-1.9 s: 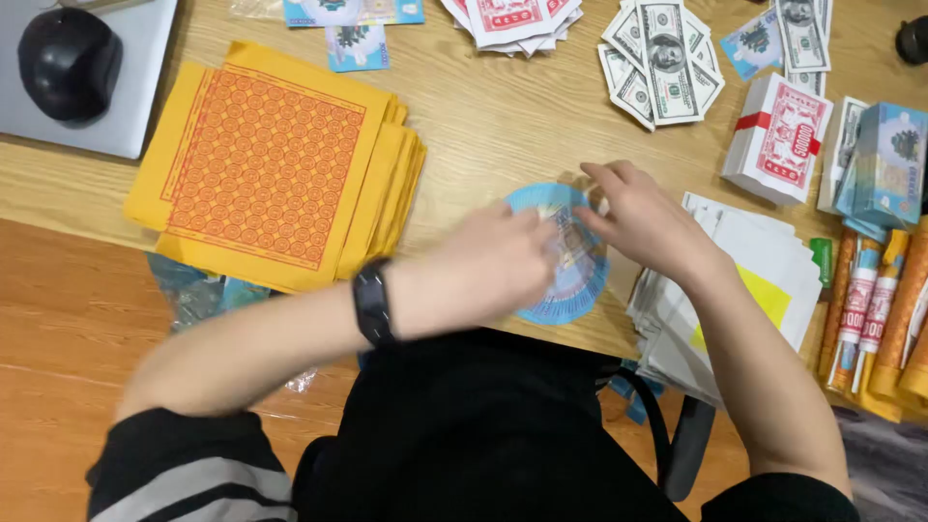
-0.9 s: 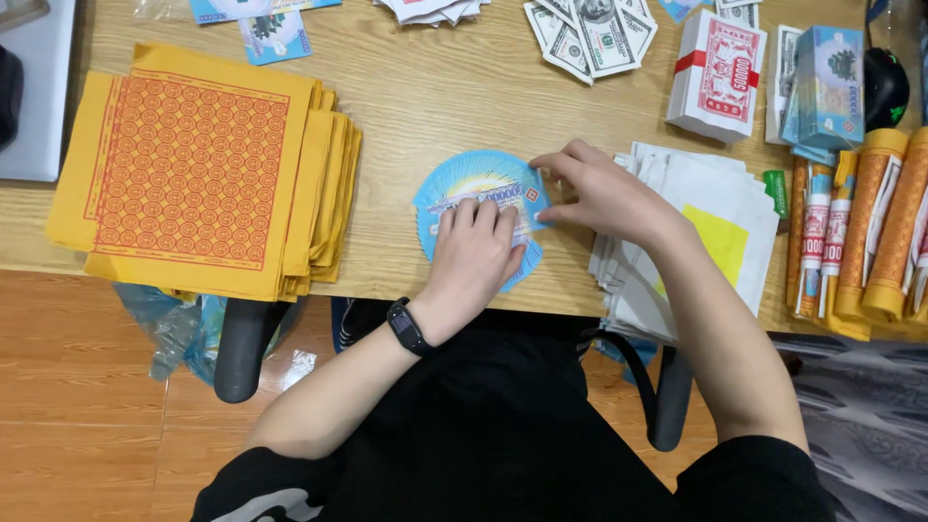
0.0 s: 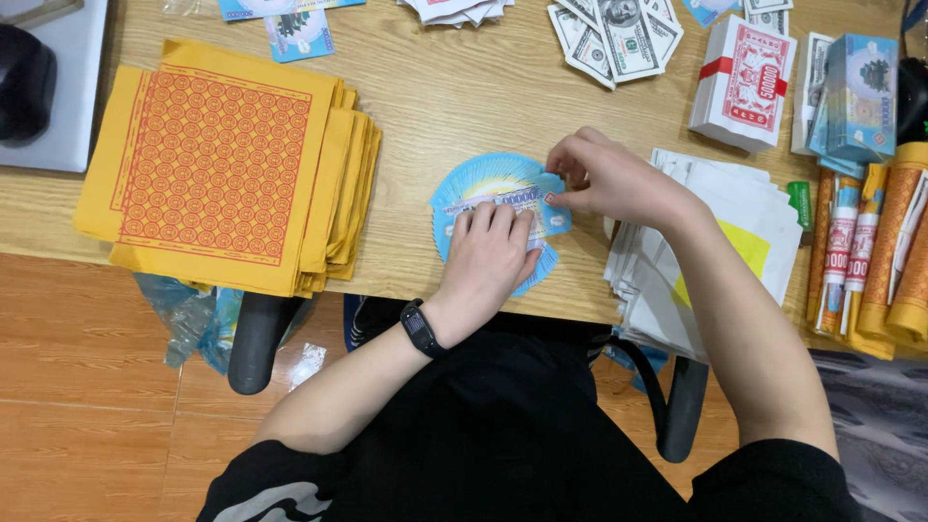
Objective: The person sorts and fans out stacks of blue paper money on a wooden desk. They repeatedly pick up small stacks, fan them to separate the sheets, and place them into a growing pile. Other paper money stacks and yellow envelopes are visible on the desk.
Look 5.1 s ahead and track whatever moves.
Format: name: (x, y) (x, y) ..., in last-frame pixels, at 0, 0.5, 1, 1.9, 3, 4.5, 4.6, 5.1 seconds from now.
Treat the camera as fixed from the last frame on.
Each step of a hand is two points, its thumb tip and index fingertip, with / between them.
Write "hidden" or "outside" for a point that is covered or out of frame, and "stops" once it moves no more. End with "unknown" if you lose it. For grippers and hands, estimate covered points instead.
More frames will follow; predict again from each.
small stack of blue paper money: hidden hidden hidden hidden (540, 202) (559, 184) stops
left hand: (533, 249)/(528, 213) (533, 250)/(530, 184) (534, 254)/(529, 204) (535, 251)/(529, 210) (525, 223)/(507, 150) (502, 174)/(521, 216) stops
right hand: (551, 208)/(553, 173) (562, 183)/(544, 178) (561, 173)/(547, 156) (539, 170)/(545, 163) (558, 196)/(539, 141) (582, 157)/(577, 147) (592, 162)/(586, 154) (594, 166)/(586, 160)

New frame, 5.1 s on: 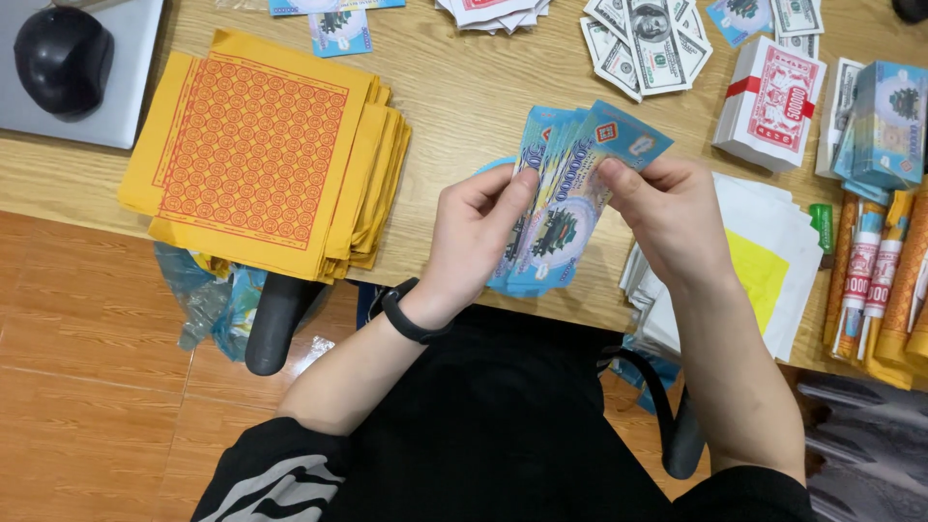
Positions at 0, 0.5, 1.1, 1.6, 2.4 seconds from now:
small stack of blue paper money: (574, 191) (627, 172) (614, 120) (597, 108) (572, 109)
left hand: (532, 173)/(538, 209) (526, 175)/(531, 142) (613, 139)/(630, 102) (581, 136)/(620, 100) (573, 135)/(605, 95)
right hand: (614, 174)/(607, 168) (737, 129)/(723, 139) (635, 117)/(629, 103) (626, 96)/(614, 89) (598, 106)/(589, 87)

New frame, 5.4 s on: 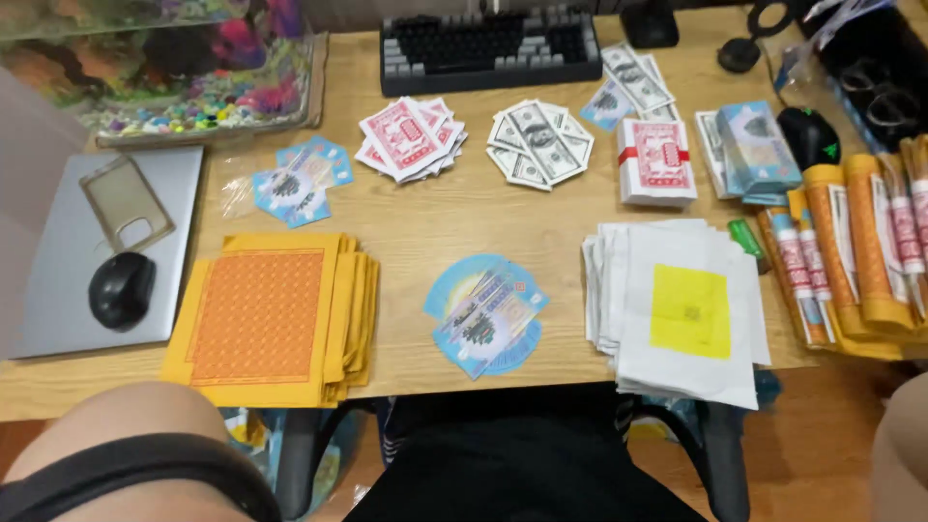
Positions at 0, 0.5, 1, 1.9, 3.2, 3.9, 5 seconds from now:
large fan of blue paper money: (486, 315) (486, 315) (486, 315) (507, 352) (589, 276) (604, 280) (608, 286)

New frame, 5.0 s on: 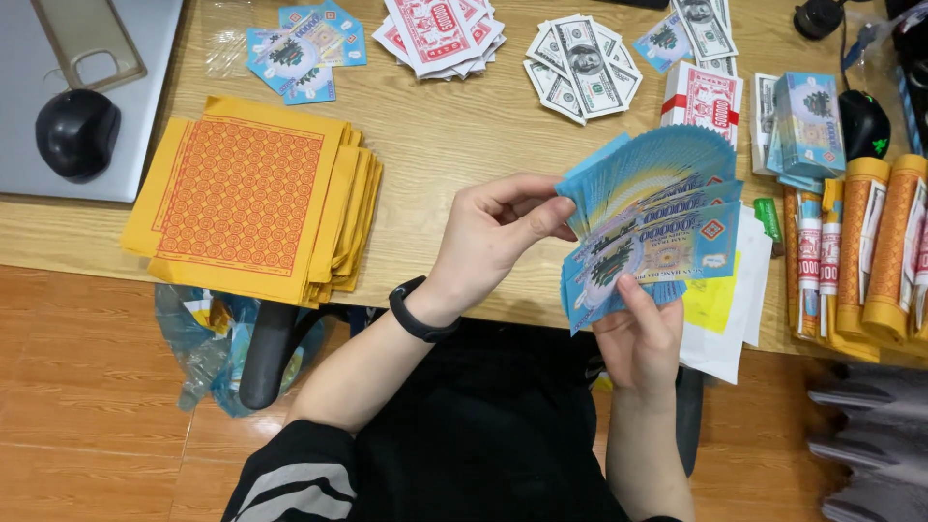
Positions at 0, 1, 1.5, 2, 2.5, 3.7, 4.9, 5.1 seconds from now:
large fan of blue paper money: (651, 228) (527, 287) (523, 249) (501, 236) (501, 236) (501, 236) (502, 233) (501, 248)
small stack of blue paper money: hidden (569, 291) (674, 248) (565, 309) (561, 289) (299, 30) (315, 54) (315, 54)
left hand: (565, 206)/(573, 183) (533, 290)/(542, 274) (506, 260)/(512, 228) (562, 325)/(576, 287) (572, 329)/(585, 324) (302, 28)/(287, 22) (545, 290)/(524, 253) (532, 337)/(521, 261)
right hand: (630, 270)/(643, 227) (681, 276)/(589, 239) (671, 245)/(682, 243) (575, 284)/(585, 276) (601, 268)/(596, 229) (614, 259)/(619, 228) (559, 298)/(554, 263) (559, 300)/(553, 265)

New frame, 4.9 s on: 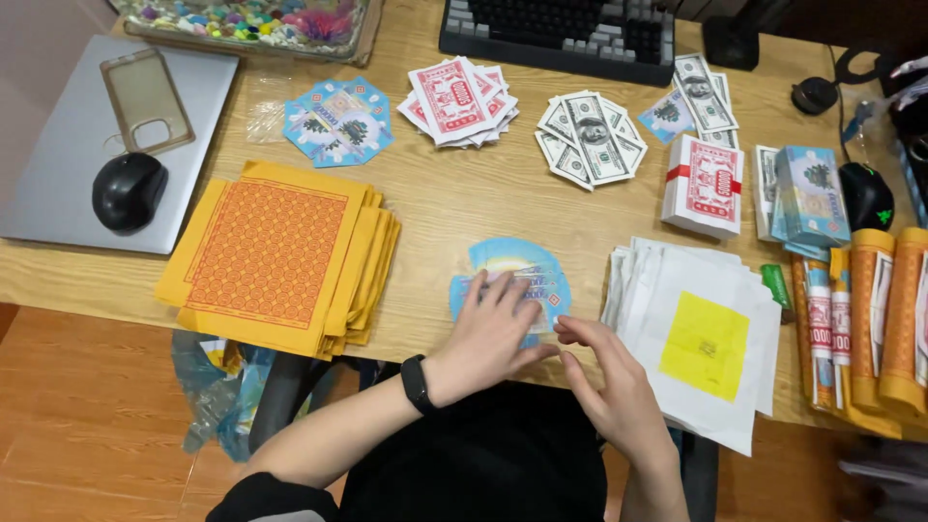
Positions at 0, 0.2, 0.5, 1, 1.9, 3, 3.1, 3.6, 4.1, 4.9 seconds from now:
large fan of blue paper money: (510, 289) (510, 303) (509, 332) (505, 346) (661, 303) (565, 295) (563, 295) (556, 288) (554, 289) (544, 287)
left hand: (552, 345)/(532, 308) (539, 392)/(529, 315) (504, 368)/(525, 344) (496, 383)/(515, 368) (609, 395)/(606, 337) (562, 308)/(547, 333) (560, 307)/(546, 332) (550, 301)/(534, 330) stops
right hand: (565, 356)/(560, 321) (564, 358)/(559, 323) (545, 367)/(541, 328) (557, 362)/(556, 320) (652, 315)/(669, 297) (652, 301)/(686, 272) (651, 298)/(680, 263) (636, 293)/(678, 260) (642, 280)/(663, 251) (594, 295)/(615, 291)

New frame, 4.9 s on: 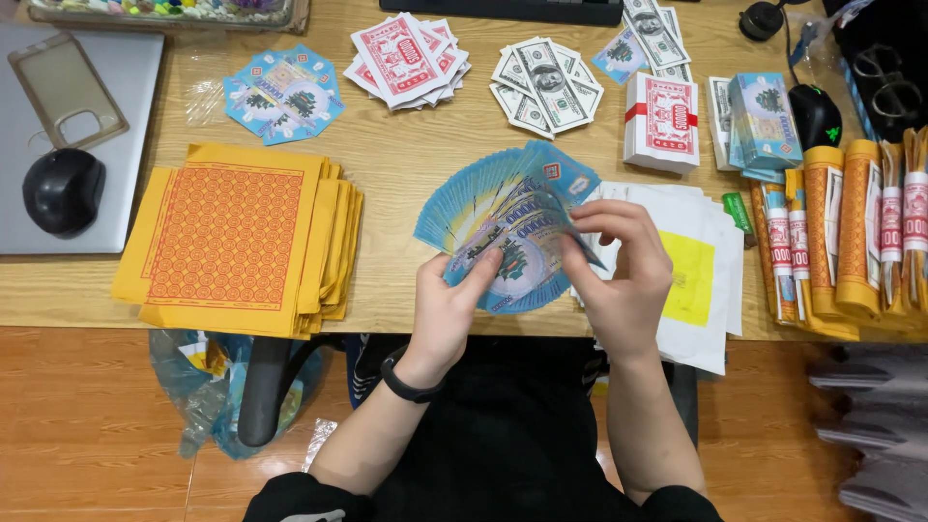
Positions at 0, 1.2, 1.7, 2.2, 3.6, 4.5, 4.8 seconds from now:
large fan of blue paper money: (505, 228) (480, 214) (480, 214) (480, 214) (501, 257) (579, 254) (595, 263)
small stack of blue paper money: (558, 239) (510, 243) (518, 253) (268, 53) (272, 100) stops
left hand: (510, 241)/(501, 268) (531, 290)/(542, 278) (521, 302)/(535, 293) (271, 25)/(254, 41) (508, 298)/(505, 267) (468, 255)/(451, 211) (525, 228)/(524, 194)
right hand: (556, 231)/(575, 223) (538, 227)/(542, 175) (546, 236)/(509, 186) (630, 258)/(636, 206) (529, 345)/(512, 350) (563, 274)/(568, 278) (576, 272)/(584, 288)

